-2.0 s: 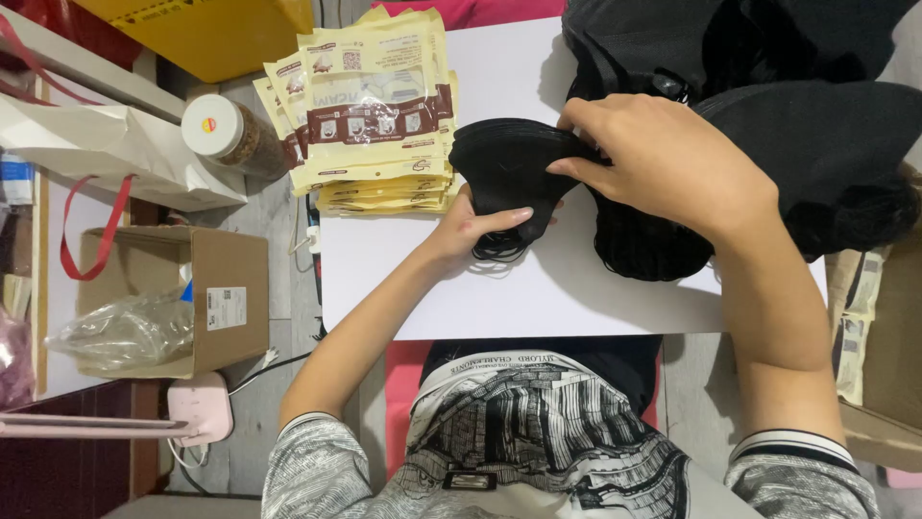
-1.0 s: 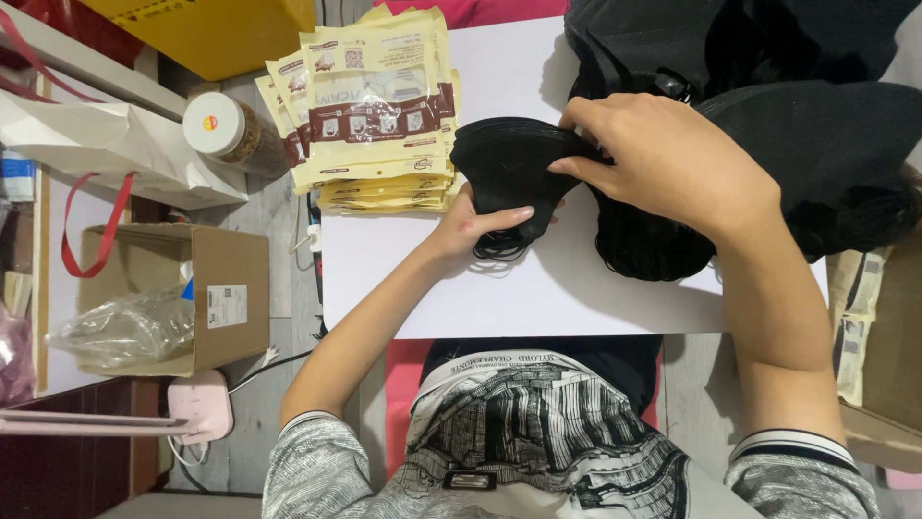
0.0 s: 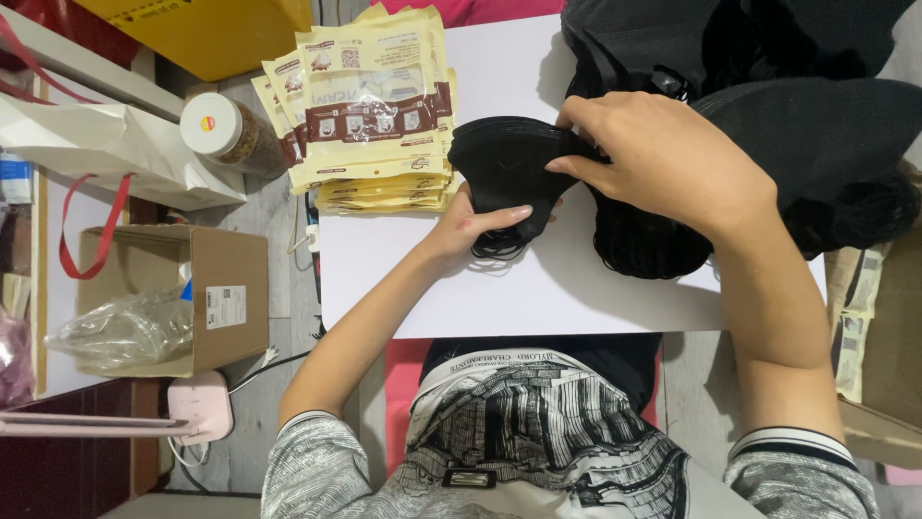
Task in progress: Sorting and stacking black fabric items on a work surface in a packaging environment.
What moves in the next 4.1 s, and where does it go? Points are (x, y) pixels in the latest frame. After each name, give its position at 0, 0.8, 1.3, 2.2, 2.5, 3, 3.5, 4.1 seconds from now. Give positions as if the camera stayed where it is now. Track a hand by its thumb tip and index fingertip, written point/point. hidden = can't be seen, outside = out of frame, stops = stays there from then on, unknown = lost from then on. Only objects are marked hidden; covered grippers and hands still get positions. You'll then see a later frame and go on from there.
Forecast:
right hand: (557, 167)/(575, 140) (565, 163)/(576, 127) (636, 121)/(648, 85) (702, 122)/(714, 87) (709, 131)/(719, 92) (716, 137)/(723, 97) (736, 125)/(746, 77) (737, 128)/(740, 83)

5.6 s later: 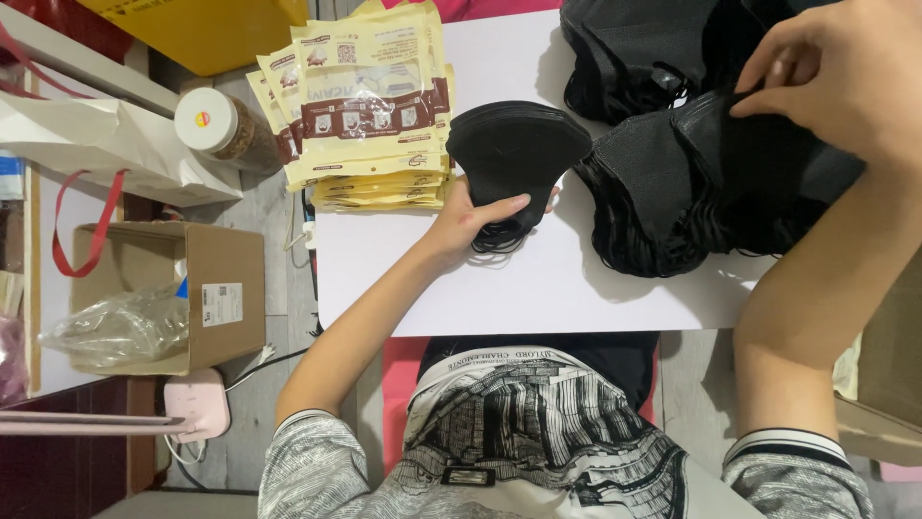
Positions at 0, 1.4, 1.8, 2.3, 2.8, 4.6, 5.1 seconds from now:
single black face mask: (795, 161) (806, 153) (808, 152) (810, 152) (813, 150) hidden hidden
right hand: (723, 117)/(743, 92) (740, 91)/(776, 77) (747, 91)/(784, 76) (749, 83)/(770, 71) (758, 75)/(795, 74) unknown

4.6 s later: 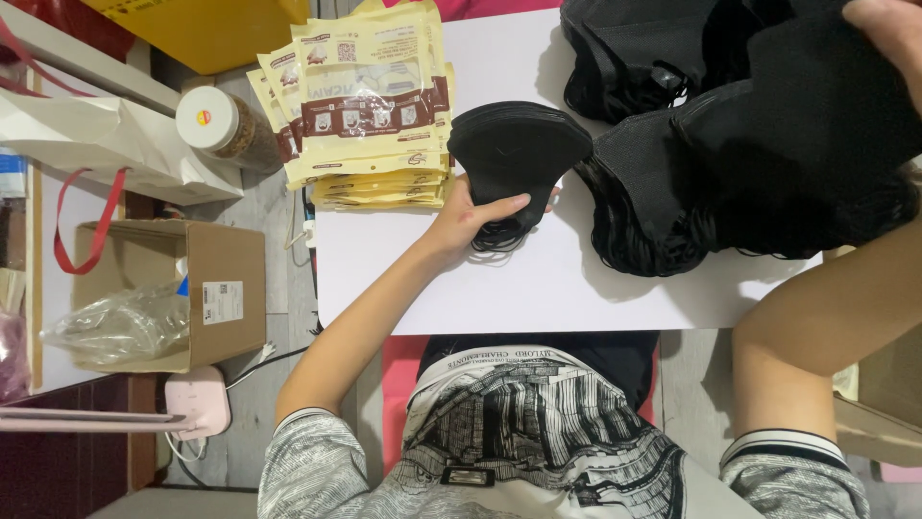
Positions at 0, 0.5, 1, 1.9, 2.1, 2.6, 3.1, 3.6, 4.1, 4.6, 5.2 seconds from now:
single black face mask: hidden hidden (798, 92) (776, 94) (774, 95) (774, 94) (771, 97) (769, 98) (769, 98) (745, 108) (703, 131)

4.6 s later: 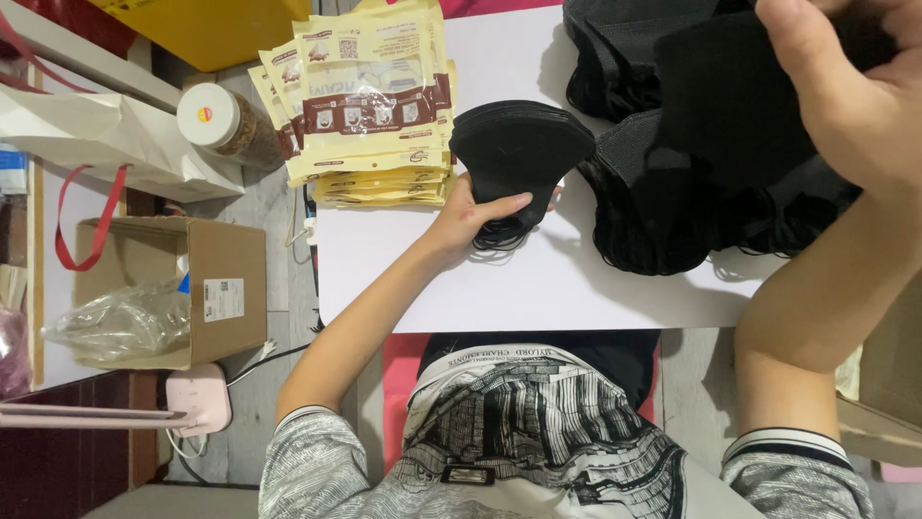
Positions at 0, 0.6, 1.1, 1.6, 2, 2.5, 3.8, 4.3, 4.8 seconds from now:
stack of black face masks: (517, 160) (518, 161) (518, 162) (517, 162) (516, 160) (513, 156) (511, 147) (510, 147) (507, 139)
single black face mask: (746, 107) (704, 130) (676, 155) (646, 181) (629, 191) (601, 203) (558, 214) (557, 213) (541, 207)
left hand: (530, 201)/(543, 177) (531, 202)/(545, 181) (530, 202)/(547, 183) (531, 202)/(543, 187) (529, 201)/(534, 181) (524, 201)/(525, 177) (516, 205)/(514, 177) (504, 202)/(506, 173) (464, 223)/(471, 195)
right hand: outside/(786, 37) (760, 12)/(774, 89) (733, 103)/(725, 91) (683, 128)/(669, 132) (659, 142)/(645, 144) (624, 157)/(617, 162) (583, 178)/(569, 178) (581, 179)/(570, 178) (564, 171)/(556, 166)

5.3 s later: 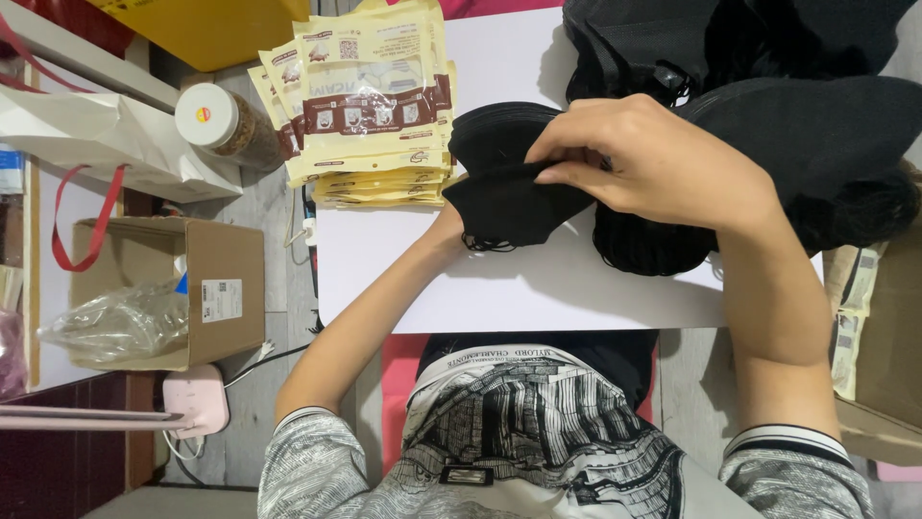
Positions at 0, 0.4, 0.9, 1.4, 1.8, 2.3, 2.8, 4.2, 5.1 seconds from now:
stack of black face masks: (501, 140) (504, 139) (509, 158) (513, 169) stops
single black face mask: (517, 203) (508, 198) (512, 181) (511, 177) (513, 178) (518, 179) (521, 177) stops
left hand: (462, 230)/(474, 201) (455, 231)/(471, 200) (494, 207)/(515, 171) (506, 210)/(537, 168) (496, 202)/(540, 172) (506, 214)/(548, 185) (524, 206)/(550, 188) (525, 199)/(545, 182) (525, 197)/(547, 181)
right hand: (545, 181)/(531, 165) (538, 171)/(559, 155) (546, 152)/(571, 138) (537, 142)/(561, 99) (536, 147)/(541, 105) (541, 148)/(546, 109) (544, 145)/(548, 110) (554, 148)/(558, 110) (555, 148)/(558, 111)

